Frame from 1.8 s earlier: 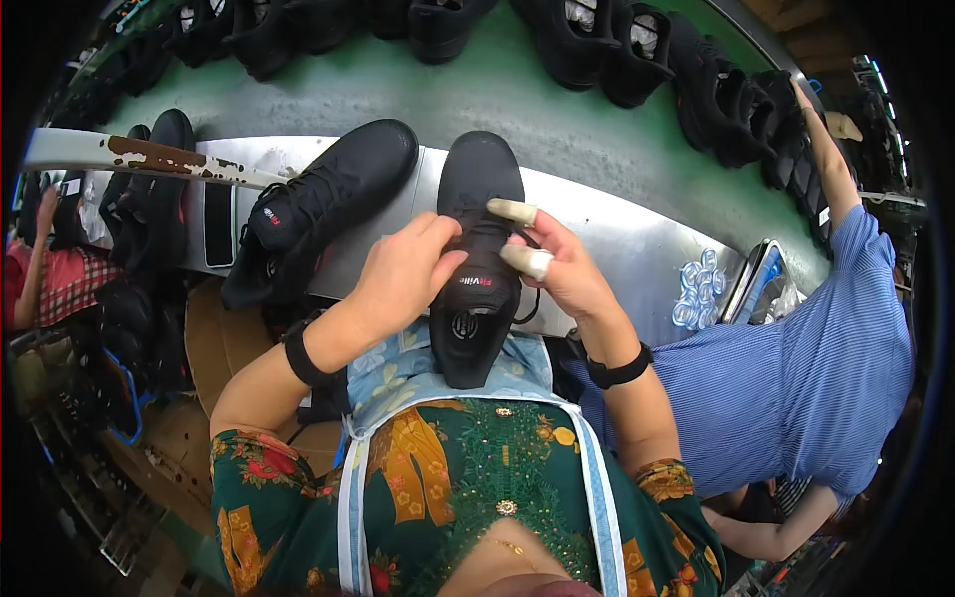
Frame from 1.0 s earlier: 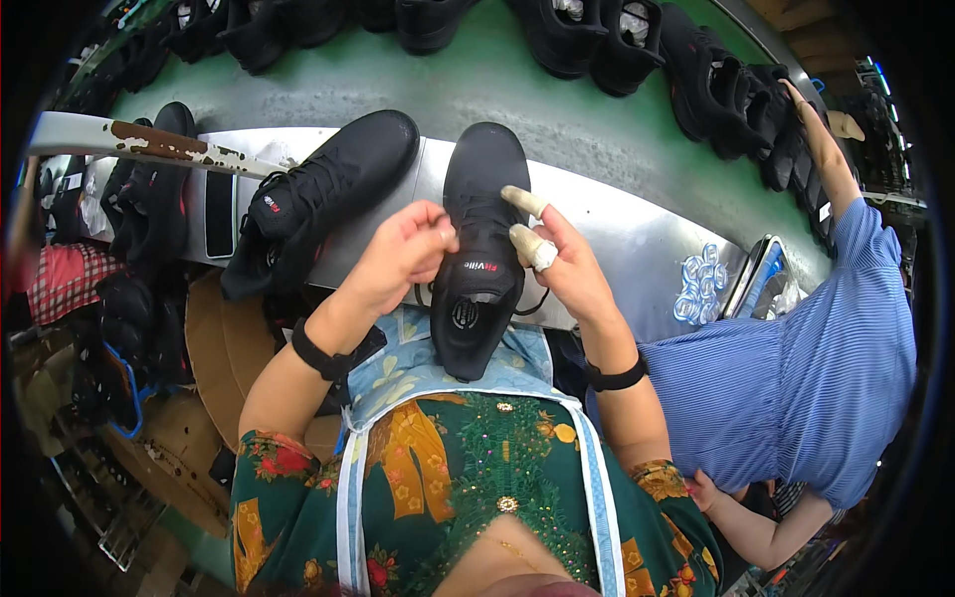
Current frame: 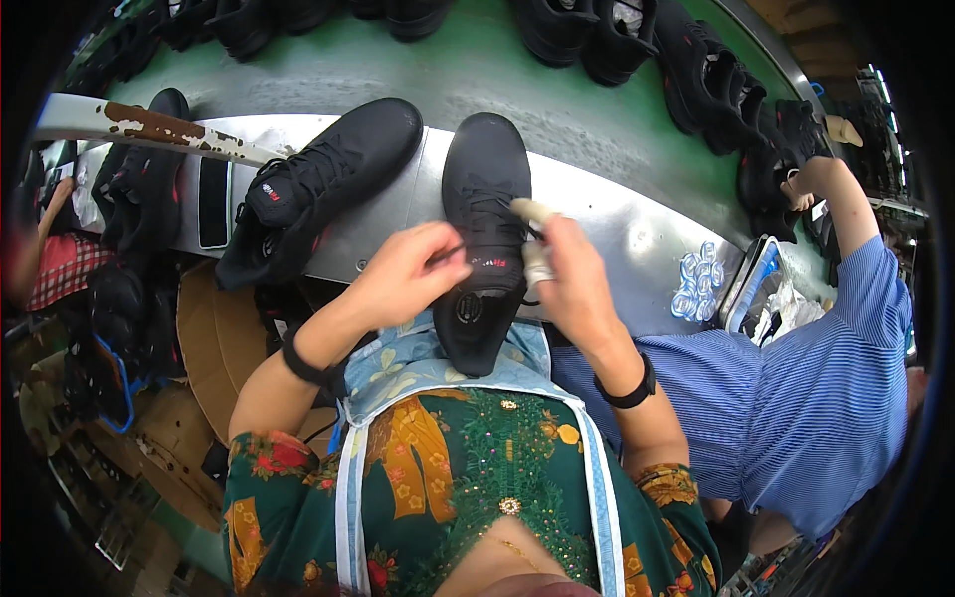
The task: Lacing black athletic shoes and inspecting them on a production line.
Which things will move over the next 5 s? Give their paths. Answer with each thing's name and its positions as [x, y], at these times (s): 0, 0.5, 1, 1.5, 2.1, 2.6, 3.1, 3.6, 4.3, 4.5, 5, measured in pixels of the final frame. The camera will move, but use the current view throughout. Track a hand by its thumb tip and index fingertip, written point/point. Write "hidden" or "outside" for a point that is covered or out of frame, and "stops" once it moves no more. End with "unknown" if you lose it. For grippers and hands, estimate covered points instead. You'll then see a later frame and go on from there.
black athletic shoe with hang tag: [483, 239] [478, 241] [478, 239] [481, 239] [462, 240] [468, 240] [464, 237] stops
left hand: [461, 273]/[450, 264] [453, 241]/[437, 231] [458, 225]/[453, 238] [377, 217]/[396, 252] [325, 254]/[353, 268] [318, 238]/[353, 273] [447, 256]/[436, 258] [374, 242]/[384, 248] [412, 248]/[416, 276] [416, 251]/[419, 274] [420, 250]/[419, 250]
right hand: [543, 252]/[530, 210] [532, 239]/[531, 198] [531, 217]/[520, 175] [554, 221]/[546, 188] [585, 259]/[579, 230] [450, 156]/[438, 132] [443, 163]/[421, 152] [446, 161]/[422, 150] [482, 255]/[481, 260] [426, 315]/[452, 321] [439, 380]/[461, 373]

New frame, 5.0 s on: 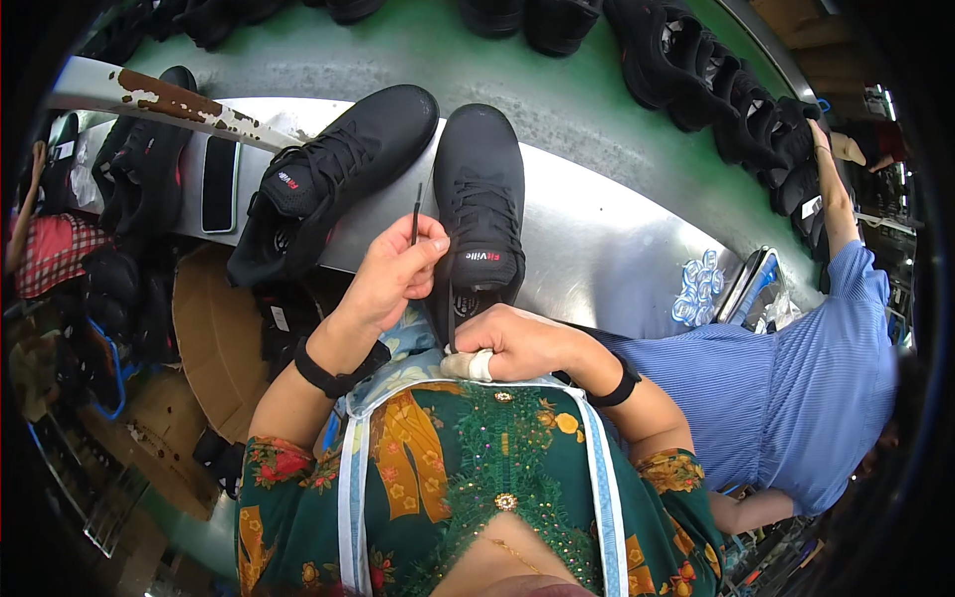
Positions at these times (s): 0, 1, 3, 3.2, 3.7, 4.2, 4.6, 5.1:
black athletic shoe with hang tag: [480, 228] [482, 240] [494, 234] [496, 221] [496, 194] [486, 236] [496, 231] [497, 232]
left hand: [442, 241]/[440, 241] [510, 188]/[510, 210] [533, 160]/[527, 163] [537, 147]/[527, 151] [525, 130]/[521, 126] [529, 202]/[523, 190] [510, 181]/[511, 198] [533, 184]/[532, 195]
right hand: [456, 371]/[476, 365] [524, 261]/[533, 208] [551, 196]/[543, 176] [557, 194]/[545, 170] [468, 177]/[455, 155] [557, 200]/[549, 185] [559, 228]/[552, 214] [577, 233]/[567, 211]

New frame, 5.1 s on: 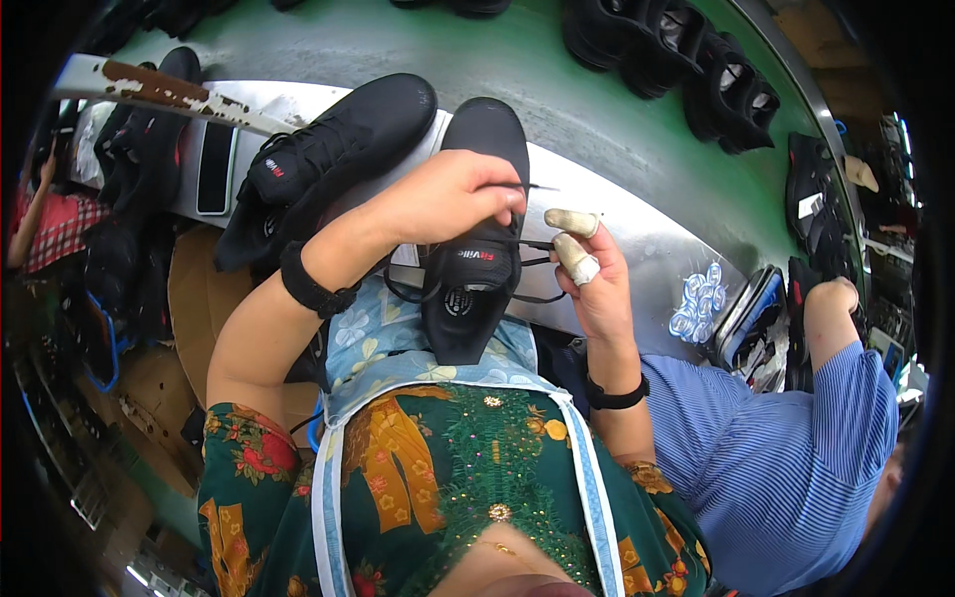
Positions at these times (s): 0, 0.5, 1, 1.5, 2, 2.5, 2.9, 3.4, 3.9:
black athletic shoe with hang tag: [476, 239] [481, 239] [481, 239] [499, 256] [506, 254] [470, 254] [460, 275] [466, 237] [473, 232]
left hand: [517, 190]/[517, 201] [529, 235]/[520, 237] [520, 236]/[511, 231] [538, 223]/[525, 232] [521, 146]/[500, 175] outside/[409, 39] outside/[445, 18] [458, 228]/[443, 220] [457, 220]/[457, 227]
right hand: [564, 245]/[555, 220] [554, 251]/[554, 221] [544, 254]/[553, 239] [511, 367]/[502, 380] [635, 166]/[656, 136] [473, 287]/[458, 267] [595, 219]/[558, 189] [570, 247]/[525, 259] [494, 238]/[506, 224]

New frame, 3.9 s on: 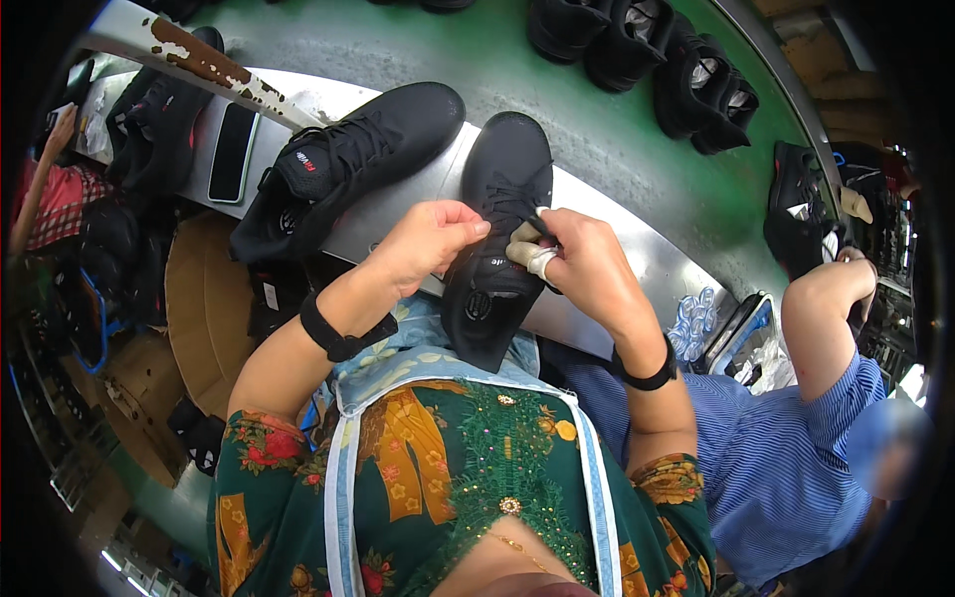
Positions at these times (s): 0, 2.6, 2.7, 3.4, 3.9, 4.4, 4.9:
black athletic shoe with hang tag: [498, 239] [570, 326] [578, 319] [558, 292] [548, 281] [552, 279] [539, 286]
left hand: [484, 227]/[483, 233] [623, 215]/[604, 206] [617, 236]/[592, 231] [525, 234]/[570, 231] [500, 281]/[506, 271] [497, 269]/[507, 260] [487, 296]/[512, 273]
right hand: [520, 246]/[530, 234] [786, 123]/[704, 96] [775, 143]/[700, 104] [676, 142]/[626, 160] [573, 220]/[534, 247] [558, 285]/[522, 301] [531, 250]/[516, 257]

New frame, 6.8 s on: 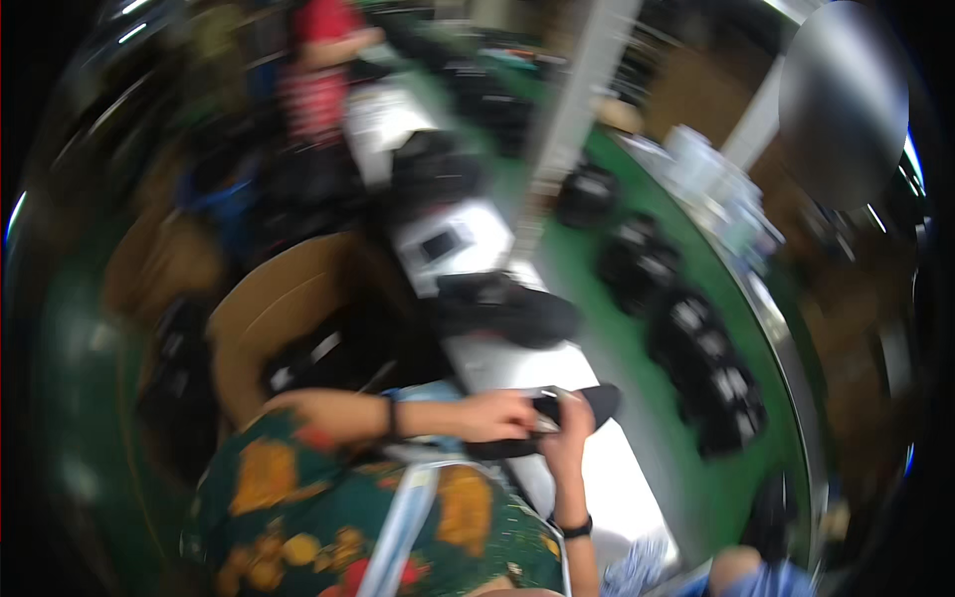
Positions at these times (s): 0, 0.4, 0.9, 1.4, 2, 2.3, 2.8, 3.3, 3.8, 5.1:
black athletic shoe with hang tag: [537, 421] [549, 409] [548, 402] [554, 413] [549, 425] [575, 456] [602, 477] stops
black athletic shoe: [504, 310] [504, 310] [504, 310] [504, 310] [499, 305] [506, 345] [521, 403] [520, 421] [524, 412] [507, 423]
left hand: [501, 439]/[505, 434] [539, 398]/[537, 395] [544, 406]/[557, 388] [552, 421]/[544, 407] [441, 320]/[448, 307] [468, 424]/[467, 407] [492, 410]/[487, 394] [438, 439]/[420, 432] [493, 365]/[481, 377] [513, 351]/[510, 358]
right hand: [532, 422]/[542, 394] [558, 399]/[564, 376] [555, 404]/[567, 379] [558, 425]/[563, 392] [565, 439]/[587, 415] [603, 472]/[618, 450] [585, 481]/[608, 458] [501, 505]/[504, 502] [564, 447]/[560, 439] [581, 399]/[594, 386]

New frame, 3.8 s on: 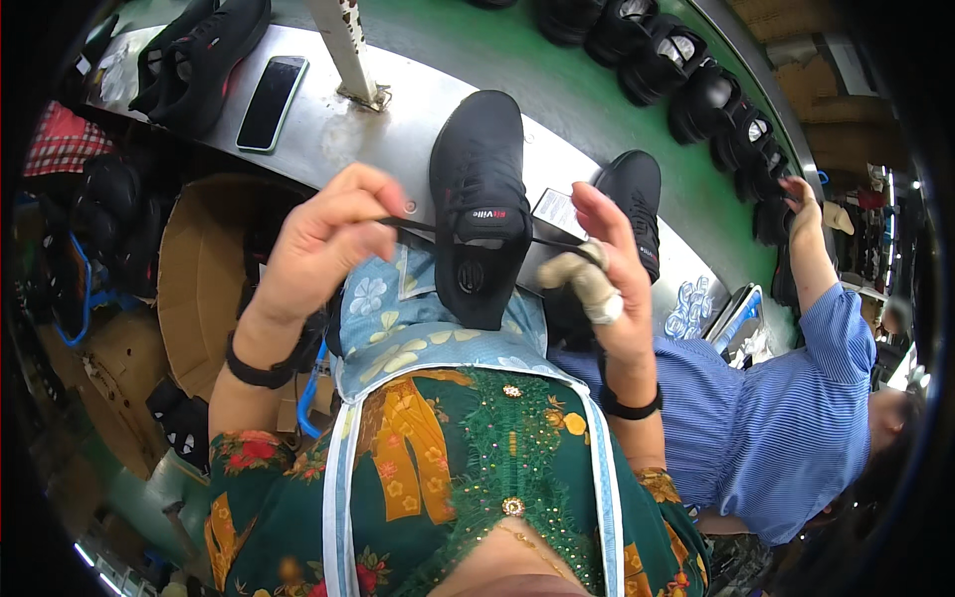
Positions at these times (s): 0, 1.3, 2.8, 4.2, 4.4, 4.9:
black athletic shoe: [480, 206] [468, 212] [479, 213] [454, 197] [452, 199] [443, 193]
left hand: [385, 241]/[385, 259] [415, 158]/[418, 167] [477, 209]/[465, 209] [438, 223]/[426, 214] [418, 228]/[405, 220] [410, 189]/[412, 184]
right hand: [562, 276]/[551, 265] [545, 171]/[552, 142] [516, 207]/[526, 170] [493, 223]/[490, 174] [510, 214]/[505, 183] [486, 198]/[491, 157]

